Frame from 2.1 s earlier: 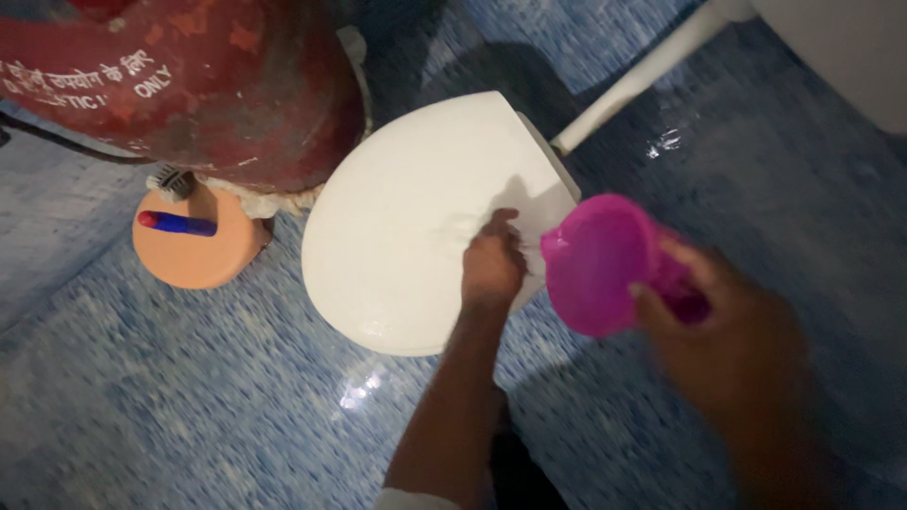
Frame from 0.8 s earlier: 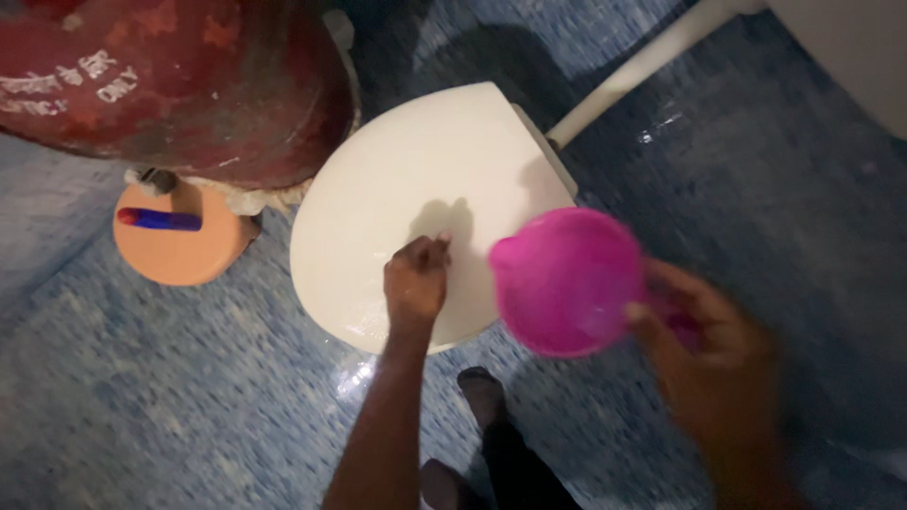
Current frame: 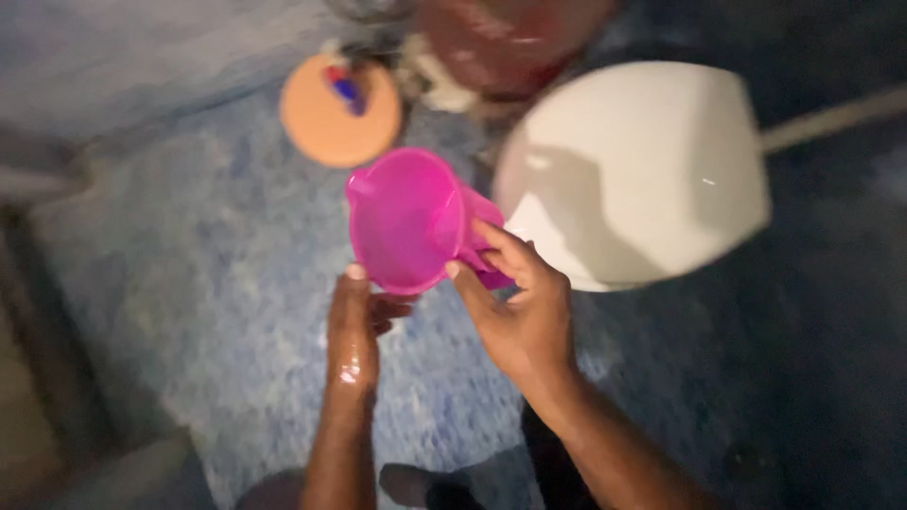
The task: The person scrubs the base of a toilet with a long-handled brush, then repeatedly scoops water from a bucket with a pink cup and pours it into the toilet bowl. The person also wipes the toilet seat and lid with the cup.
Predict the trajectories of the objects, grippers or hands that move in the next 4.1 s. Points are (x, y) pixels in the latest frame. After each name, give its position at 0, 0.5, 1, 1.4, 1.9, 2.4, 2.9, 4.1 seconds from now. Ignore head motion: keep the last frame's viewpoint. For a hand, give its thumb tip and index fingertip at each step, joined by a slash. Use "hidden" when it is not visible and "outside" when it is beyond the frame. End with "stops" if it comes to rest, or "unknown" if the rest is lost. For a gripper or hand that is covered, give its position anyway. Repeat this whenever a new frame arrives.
pink plastic cup: (417, 221) (168, 504) outside outside outside outside outside (565, 183)
left hand: (355, 265)/(379, 261) outside outside outside outside outside outside (520, 225)/(502, 192)
right hand: (453, 266)/(474, 220) outside/(188, 484) outside outside outside outside outside (575, 237)/(605, 198)

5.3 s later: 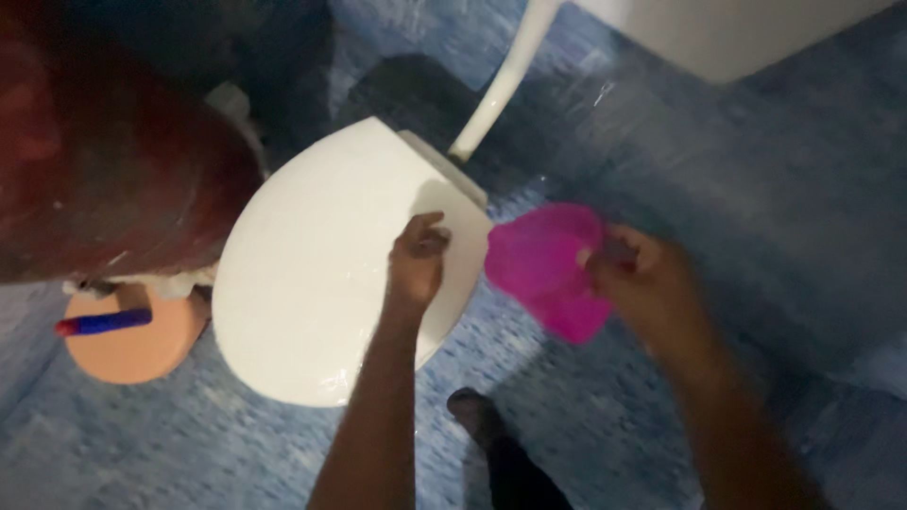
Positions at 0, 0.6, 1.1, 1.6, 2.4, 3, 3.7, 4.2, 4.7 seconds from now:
pink plastic cup: (553, 265) (604, 220) (573, 141) (614, 317) (663, 396) (622, 378) (665, 410) (626, 445) outside
left hand: (443, 228)/(436, 221) (477, 206)/(467, 174) (490, 102)/(489, 56) (488, 257)/(498, 217) (501, 334)/(516, 295) (514, 329)/(505, 282) (500, 368)/(503, 326) (487, 394)/(483, 356) (368, 482)/(359, 451)
right hand: (586, 249)/(595, 226) (651, 254)/(654, 222) (628, 176)/(633, 150) (661, 315)/(655, 306) (716, 422)/(709, 403) (644, 437)/(645, 369) (636, 453)/(635, 419) (654, 485)/(658, 437) outside

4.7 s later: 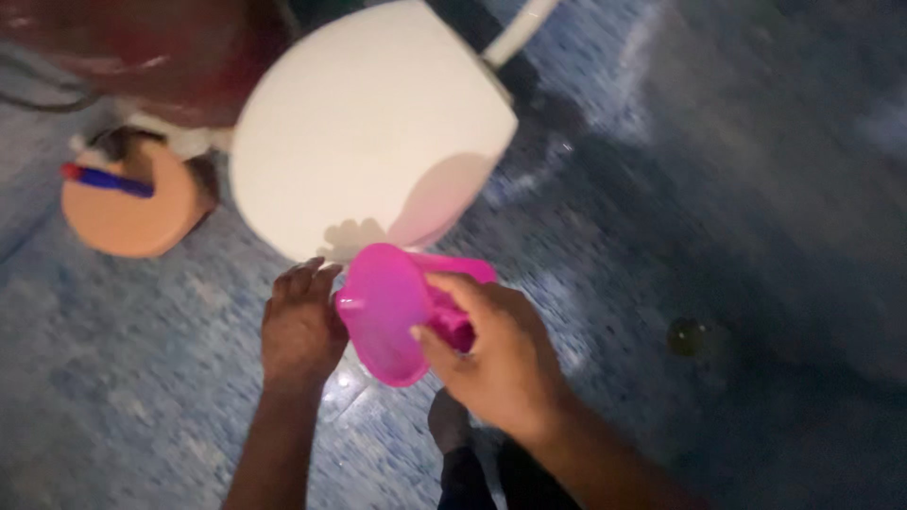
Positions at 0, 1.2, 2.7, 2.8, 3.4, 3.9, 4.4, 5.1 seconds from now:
pink plastic cup: (400, 312) outside outside outside outside outside outside outside
left hand: (338, 296)/(334, 267) outside outside outside outside outside outside outside
right hand: (414, 331)/(424, 273) outside outside outside outside outside outside outside

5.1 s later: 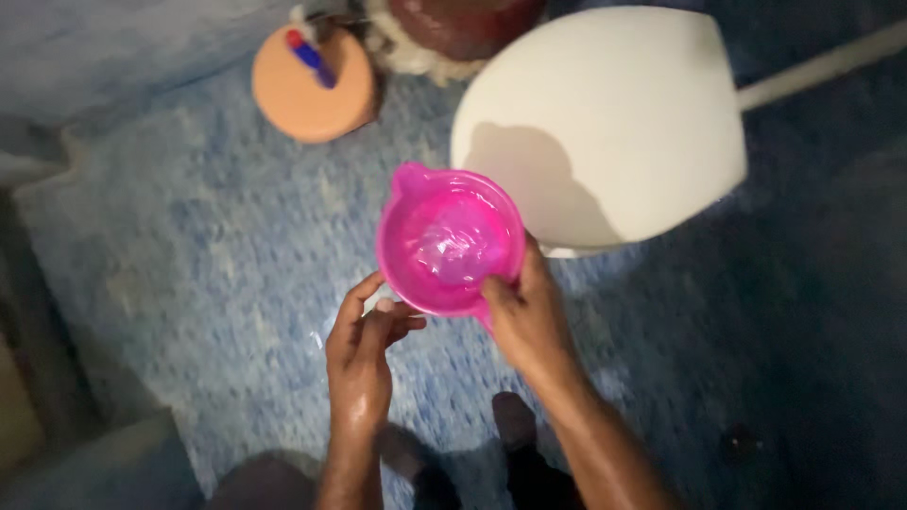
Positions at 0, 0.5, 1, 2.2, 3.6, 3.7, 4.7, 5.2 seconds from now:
pink plastic cup: (452, 242) (616, 300) (702, 315) (673, 354) (671, 446) (672, 444) (656, 383) (647, 354)
white toilet lid: (602, 125) (602, 125) (602, 125) (602, 125) (602, 125) (602, 125) (602, 125) (569, 151)
left hand: (387, 306)/(383, 272) (541, 238)/(549, 232) (571, 185)/(568, 196) (653, 244)/(665, 221) (570, 303)/(578, 273) (576, 308)/(585, 278) (462, 207)/(438, 180) (449, 214)/(438, 202)
right hand: (490, 278)/(505, 221) (655, 309)/(678, 282) (756, 355)/(779, 347) (709, 369)/(716, 365) (698, 481)/(703, 474) (695, 476)/(704, 472) (724, 422)/(705, 417) (706, 388)/(701, 377)

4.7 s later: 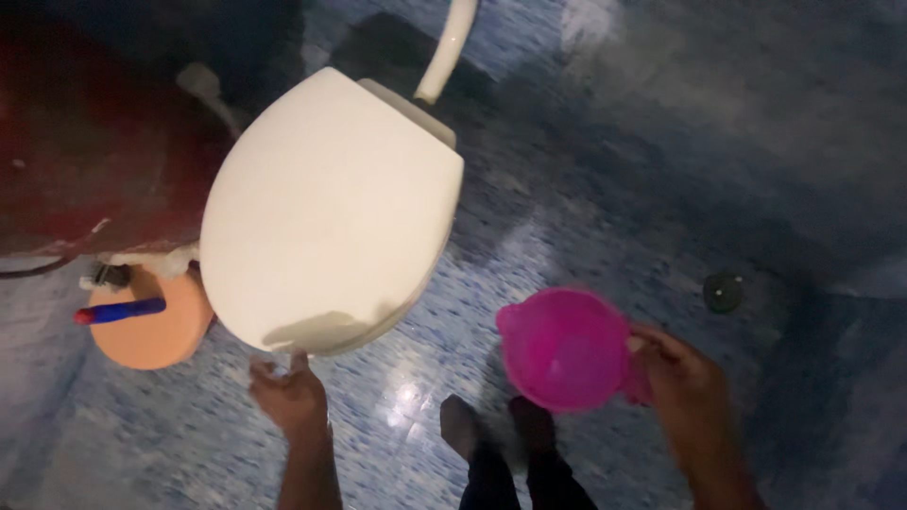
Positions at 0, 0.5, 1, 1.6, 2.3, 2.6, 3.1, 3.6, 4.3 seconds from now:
pink plastic cup: (565, 348) (524, 351) (511, 351) (513, 309) (550, 300) (548, 312) (588, 179) (568, 311) (465, 401)
white toilet lid: (329, 215) (330, 223) (293, 211) outside outside (434, 8) stops
left hand: (301, 348)/(262, 348) (304, 354)/(292, 347) (243, 355)/(245, 354) outside outside (484, 203)/(468, 188) (464, 66)/(436, 12) (481, 265)/(459, 236) (419, 343)/(407, 323)
right hand: (638, 341)/(627, 338) (586, 345)/(583, 326) (566, 343)/(567, 330) (571, 304)/(570, 289) (604, 313)/(611, 295) (551, 314)/(579, 276) (638, 222)/(676, 146) (550, 382)/(553, 300) (501, 445)/(515, 363)

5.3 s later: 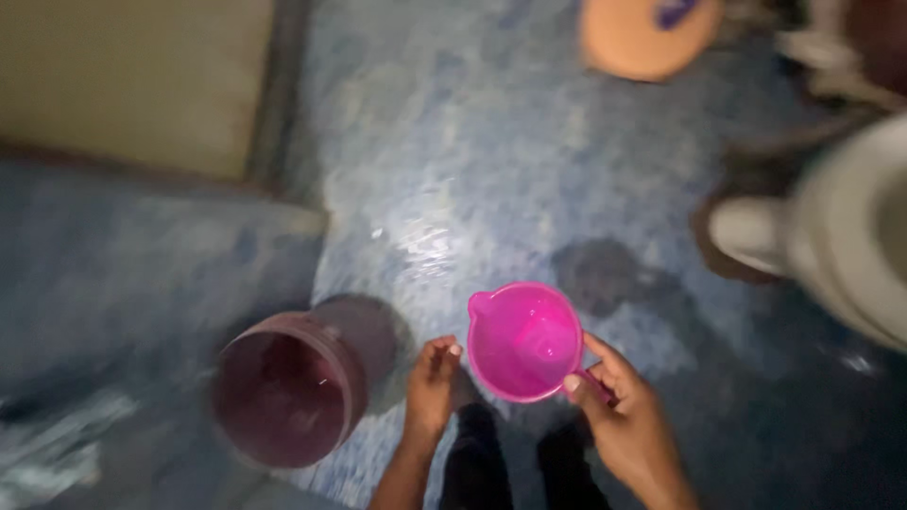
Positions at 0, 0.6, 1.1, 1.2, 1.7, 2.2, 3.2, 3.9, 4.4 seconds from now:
pink plastic cup: (524, 341) (292, 476) (234, 398) (224, 393) (228, 364) (171, 400) (615, 274) (844, 399) (856, 438)
left hand: (454, 349)/(455, 343) (288, 502)/(280, 495) (243, 392)/(230, 390) (250, 384)/(239, 380) (256, 368)/(247, 356) (171, 429)/(141, 423) (572, 318)/(555, 277) (742, 313)/(744, 307) (714, 282)/(723, 263)
right hand: (568, 375)/(578, 332) outside/(306, 488) (333, 461)/(344, 439) (339, 458)/(349, 437) (247, 393)/(251, 369) (217, 432)/(212, 402) (615, 333)/(671, 303) (876, 435)/(904, 428) (899, 507)/outside

